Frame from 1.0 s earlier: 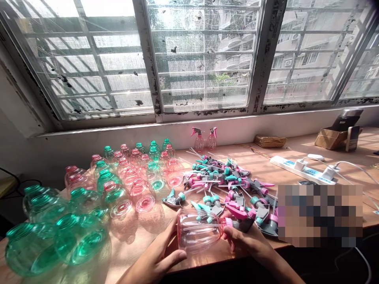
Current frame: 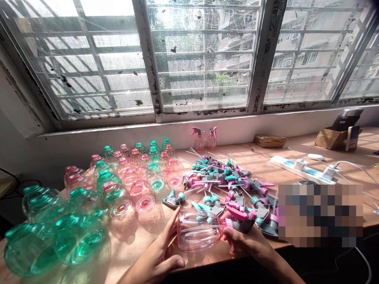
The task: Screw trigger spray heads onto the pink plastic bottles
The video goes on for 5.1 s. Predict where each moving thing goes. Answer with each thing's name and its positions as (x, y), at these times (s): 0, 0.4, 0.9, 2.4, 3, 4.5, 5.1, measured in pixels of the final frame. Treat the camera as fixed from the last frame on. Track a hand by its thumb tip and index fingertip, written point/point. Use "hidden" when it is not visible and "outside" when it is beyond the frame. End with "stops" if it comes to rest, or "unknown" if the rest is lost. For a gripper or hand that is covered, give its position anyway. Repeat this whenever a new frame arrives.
left hand: (181, 255)/(178, 209) (179, 243)/(180, 210) (179, 246)/(178, 208) (184, 251)/(179, 209) (183, 253)/(179, 210) (184, 251)/(179, 209) (184, 254)/(177, 209)
right hand: (225, 229)/(222, 242) (225, 227)/(223, 241) (226, 226)/(221, 233) (224, 225)/(222, 231) (223, 228)/(221, 229) (223, 229)/(223, 236) (223, 229)/(221, 238)

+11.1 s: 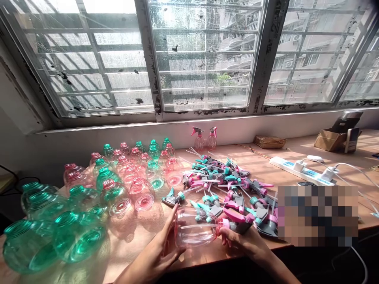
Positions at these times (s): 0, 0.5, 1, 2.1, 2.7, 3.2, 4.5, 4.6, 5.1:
left hand: (182, 247)/(176, 208) (183, 248)/(176, 208) (185, 252)/(178, 209) (184, 252)/(174, 206) (186, 258)/(180, 208) (184, 258)/(181, 211) (184, 256)/(179, 209) stops
right hand: (221, 228)/(221, 237) (221, 229)/(221, 238) (221, 229)/(224, 245) (222, 229)/(221, 239) (222, 228)/(223, 244) (224, 225)/(222, 233) (225, 227)/(224, 240) (224, 228)/(222, 238) (225, 225)/(221, 235)

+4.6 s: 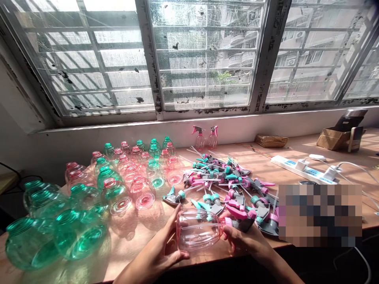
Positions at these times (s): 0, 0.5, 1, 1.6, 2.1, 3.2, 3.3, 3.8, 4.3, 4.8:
left hand: (184, 254)/(179, 207) (184, 252)/(179, 208) (185, 255)/(179, 206) (182, 246)/(176, 206) (184, 254)/(180, 209) (185, 253)/(177, 205) (186, 256)/(179, 207) (184, 249)/(177, 206) (185, 252)/(178, 206) (184, 253)/(178, 208)
right hand: (224, 226)/(222, 236) (225, 224)/(221, 233) (224, 226)/(223, 238) (224, 228)/(221, 234) (224, 229)/(220, 229) (222, 230)/(221, 237) (222, 231)/(221, 236) stops

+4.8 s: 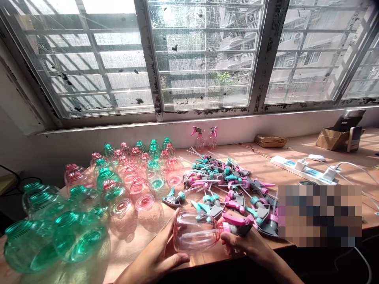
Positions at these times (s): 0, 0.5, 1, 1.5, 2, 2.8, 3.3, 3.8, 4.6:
right hand: (220, 234)/(223, 240) (219, 232)/(223, 243) (222, 230)/(221, 241) (223, 227)/(222, 240) (224, 227)/(222, 240) (226, 229)/(220, 224) (224, 227)/(222, 235) stops

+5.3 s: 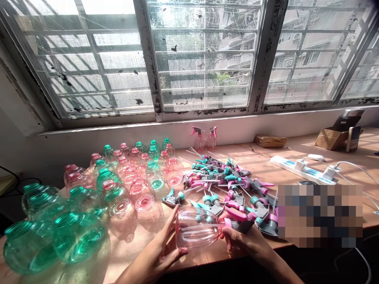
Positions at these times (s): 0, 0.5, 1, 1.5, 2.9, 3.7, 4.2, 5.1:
left hand: (183, 248)/(175, 207) (185, 254)/(180, 209) (184, 254)/(177, 209) (185, 254)/(176, 206) (184, 256)/(178, 209) (186, 257)/(180, 210) (184, 254)/(178, 209) (184, 251)/(180, 210)
right hand: (222, 228)/(222, 236) (223, 229)/(221, 238) (222, 229)/(220, 240) (222, 229)/(221, 239) (224, 227)/(222, 238) (222, 230)/(222, 237) (221, 231)/(223, 239) (219, 242)/(221, 238)

